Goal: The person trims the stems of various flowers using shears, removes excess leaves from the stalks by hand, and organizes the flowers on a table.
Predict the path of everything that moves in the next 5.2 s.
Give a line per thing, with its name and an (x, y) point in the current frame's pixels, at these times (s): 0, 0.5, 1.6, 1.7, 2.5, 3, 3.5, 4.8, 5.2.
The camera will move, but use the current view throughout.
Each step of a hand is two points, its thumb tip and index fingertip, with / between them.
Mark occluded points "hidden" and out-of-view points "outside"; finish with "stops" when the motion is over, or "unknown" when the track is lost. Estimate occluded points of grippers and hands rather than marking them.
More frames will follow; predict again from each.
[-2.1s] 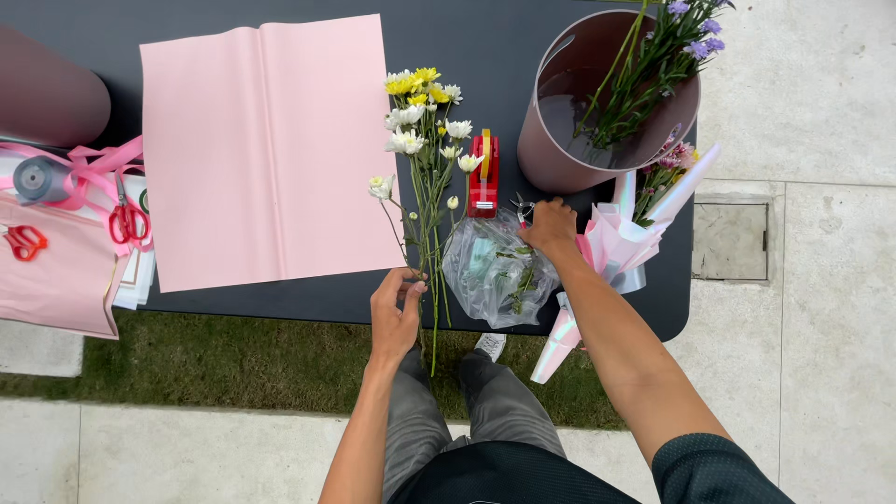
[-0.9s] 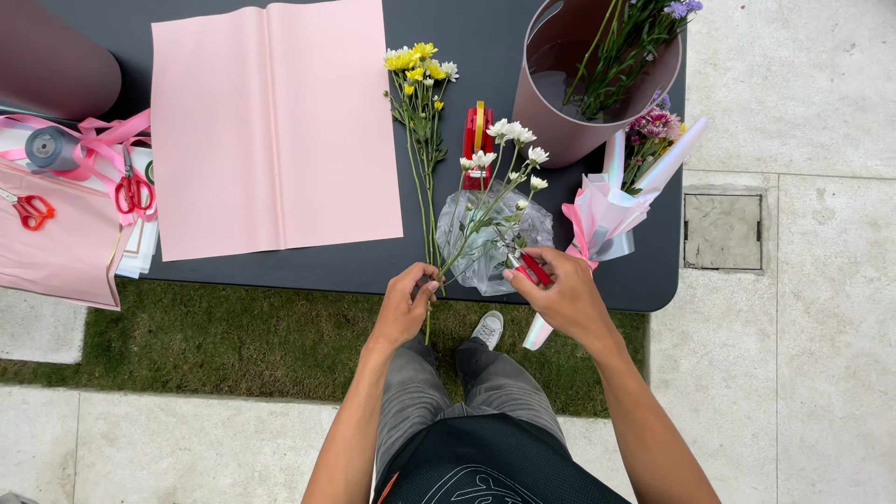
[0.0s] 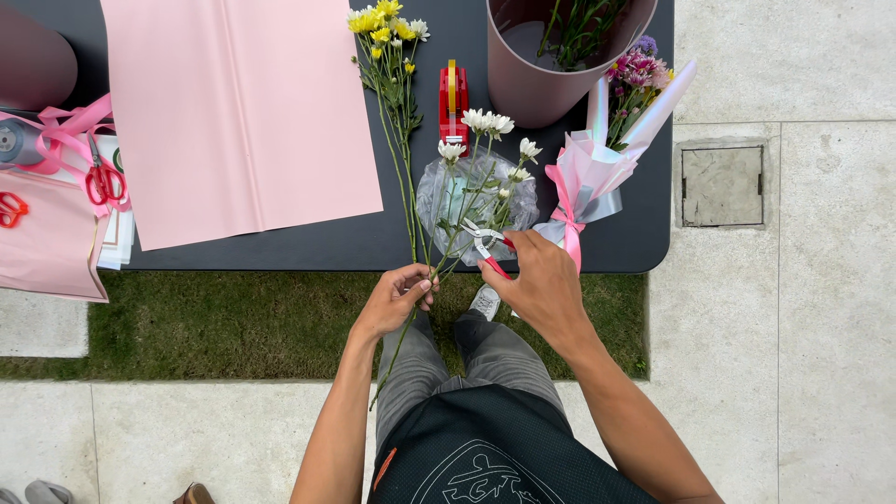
red-handled pruning shears: (486, 245) (493, 246) (547, 224) (547, 216) (519, 224) (519, 222) (524, 222) (507, 168) (507, 168)
branching white flower stem: (462, 224) (466, 228) (445, 219) (438, 211) (427, 188) (421, 176) (397, 178) (401, 166) (417, 167)
small green stem cutting: hidden hidden (502, 144) (502, 144) (502, 144) (502, 144) (502, 144) (481, 133) hidden
left hand: (431, 279)/(442, 279) (436, 281)/(444, 282) (409, 277)/(422, 278) (404, 270)/(417, 269) (403, 246)/(415, 240) (402, 239)/(410, 231) (390, 236)/(394, 225) (394, 225)/(396, 215) (407, 220)/(411, 211)
right hand: (485, 261)/(504, 237) (487, 259)/(505, 241) (525, 231)/(546, 215) (527, 221)/(547, 207) (501, 233)/(518, 213) (500, 233)/(518, 208) (503, 231)/(525, 215) (490, 139)/(489, 138) (516, 238)/(516, 239)

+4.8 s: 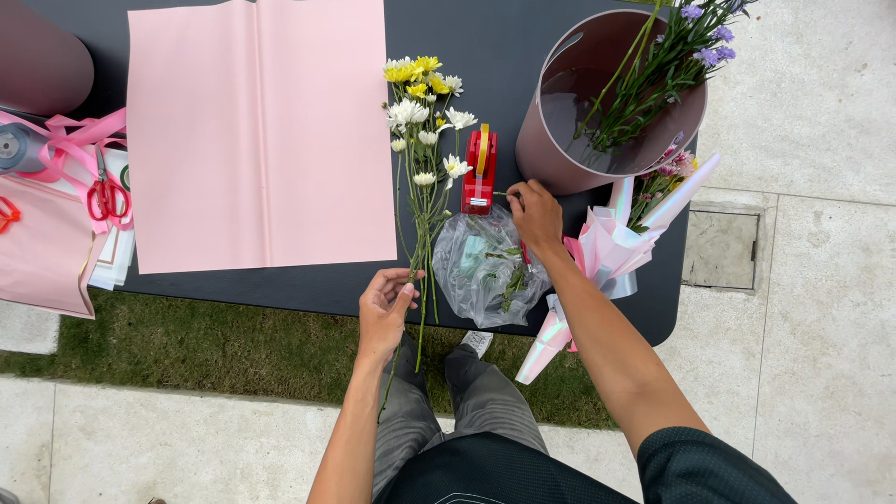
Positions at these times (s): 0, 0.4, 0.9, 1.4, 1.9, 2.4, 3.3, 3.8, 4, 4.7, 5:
red-handled pruning shears: (525, 249) (525, 249) (525, 249) (522, 229) (523, 214) (530, 225) (529, 232) (538, 233) stops
branching white flower stem: (423, 224) (439, 227) (446, 230) (431, 226) (421, 208) (419, 161) (434, 173) hidden hidden hidden hidden
left hand: (409, 284)/(412, 273) (424, 280)/(428, 270) (432, 285)/(432, 273) (430, 284)/(428, 272) (410, 267)/(401, 250) (419, 200)/(413, 181) (474, 232)/(478, 220) (561, 188)/(569, 144) (556, 197)/(567, 146) (554, 203)/(564, 145) (554, 196)/(559, 141)
right hand: (511, 198)/(509, 196) (525, 296)/(525, 297) (540, 256)/(539, 249) (509, 237)/(539, 212) (508, 219)/(530, 197) (516, 240)/(536, 206) (529, 238)/(544, 221) (627, 82)/(629, 74) (626, 49)/(641, 41) (625, 35)/(624, 44) (633, 35)/(629, 54)

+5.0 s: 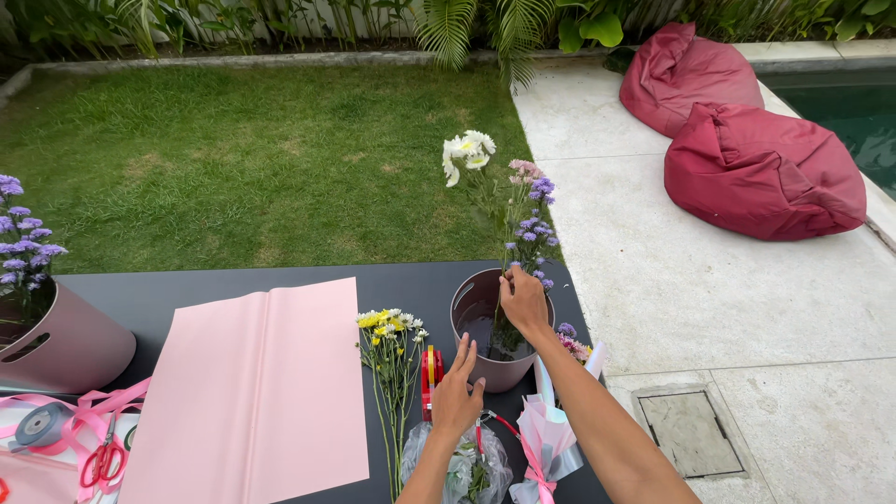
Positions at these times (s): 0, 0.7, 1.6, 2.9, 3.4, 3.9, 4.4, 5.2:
leafy white chrysanthemum stem: (493, 217) (541, 224) (822, 336) outside outside outside outside outside
left hand: (483, 379)/(476, 341) (478, 379)/(474, 353) (515, 423)/(520, 399) outside outside outside outside outside
right hand: (502, 276)/(504, 286) (517, 262)/(519, 275) (683, 318)/(673, 315) outside outside outside outside outside

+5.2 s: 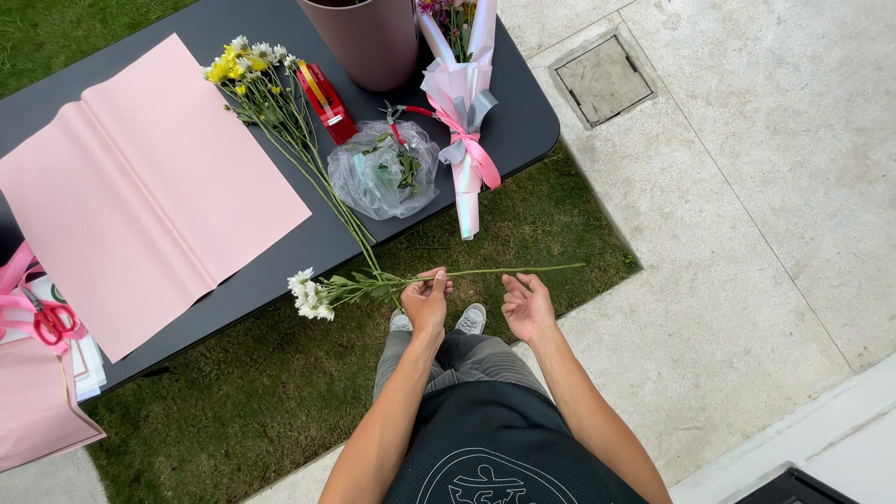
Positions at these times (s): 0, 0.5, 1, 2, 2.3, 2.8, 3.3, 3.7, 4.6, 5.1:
red-handled pruning shears: (400, 118) (400, 118) (400, 118) (400, 118) (400, 118) (393, 116) (402, 123) (383, 98) (430, 186) (434, 188)
leafy white chrysanthemum stem: (392, 283) (396, 264) (415, 209) (425, 184) (404, 183) (366, 181) (356, 175) (359, 174) (406, 173) (409, 175)
left hand: (443, 272)/(442, 270) (448, 272)/(450, 272) (458, 247)/(462, 243) (456, 236)/(458, 227) (436, 242)/(440, 233) (403, 222)/(407, 215) (398, 211)/(402, 207) (401, 205)/(404, 201) (434, 208)/(437, 206) (439, 210)/(441, 209)
right hand: (515, 271)/(513, 277) (490, 290)/(494, 271) (488, 280)/(484, 274) (480, 275)/(472, 273) (452, 265)/(444, 264) (409, 133)/(413, 118) (407, 145)/(424, 119) (386, 112)/(406, 103) (429, 207)/(434, 196) (434, 207)/(439, 198)

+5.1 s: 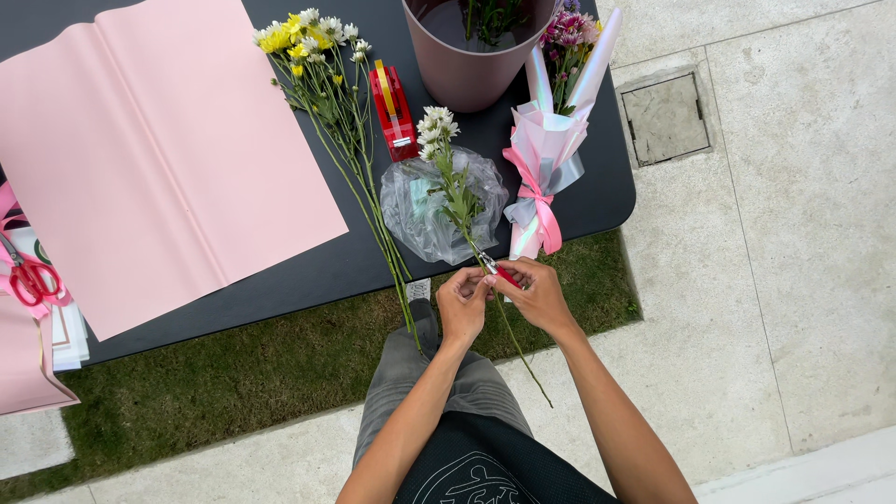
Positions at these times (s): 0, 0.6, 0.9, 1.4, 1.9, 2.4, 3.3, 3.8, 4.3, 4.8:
red-handled pruning shears: (498, 270) (492, 258) (493, 270) (492, 302) (515, 336) (526, 358) (498, 329) (461, 244) (471, 199) (498, 204)
leafy white chrysanthemum stem: (465, 227) (459, 219) (459, 218) (460, 218) (462, 220) (457, 228) (370, 198) (350, 151) (345, 138) hidden
left hand: (489, 275)/(491, 273) (477, 269)/(477, 263) (479, 268)/(477, 262) (491, 270)/(487, 265) (486, 275)/(489, 267) (482, 282)/(491, 274) (398, 241)/(401, 229) (361, 185)/(362, 177) (361, 176)/(352, 175) outside
right hand: (488, 279)/(494, 264) (486, 266)/(493, 249) (486, 267)/(495, 241) (493, 276)/(508, 244) (506, 285)/(525, 252) (508, 291)/(526, 258) (498, 278)/(514, 251) (488, 241)/(499, 224) (490, 228)/(499, 214) (499, 218)/(506, 212)

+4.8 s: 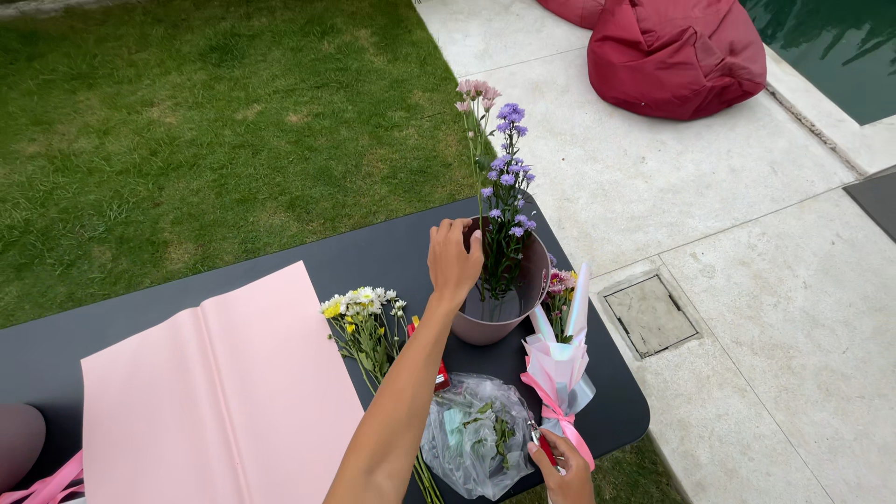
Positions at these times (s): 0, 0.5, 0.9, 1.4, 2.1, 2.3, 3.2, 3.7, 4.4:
red-handled pruning shears: (543, 444) (543, 437) (538, 432) (548, 418) (604, 319) (601, 318) (564, 436) (561, 457) (565, 436)
pink chrysanthemum stem: (477, 175) (473, 174) (453, 193) (401, 247) (446, 267) (458, 242) (518, 359) (508, 381) (512, 394)
left hand: (476, 232)/(471, 224) (481, 207)/(478, 211) (462, 232)/(461, 234) (452, 292)/(455, 289) (488, 362)/(497, 365) (496, 356)/(499, 347) (536, 424)/(526, 414) (520, 442)/(522, 429) (523, 460)/(526, 449)
right hand: (533, 438)/(537, 430) (532, 437)/(539, 427) (531, 436)/(534, 424) (552, 405)/(536, 399) (631, 312)/(574, 294) (629, 315)/(572, 296) (572, 433)/(551, 420) (565, 453)/(550, 436) (533, 449)/(545, 429)

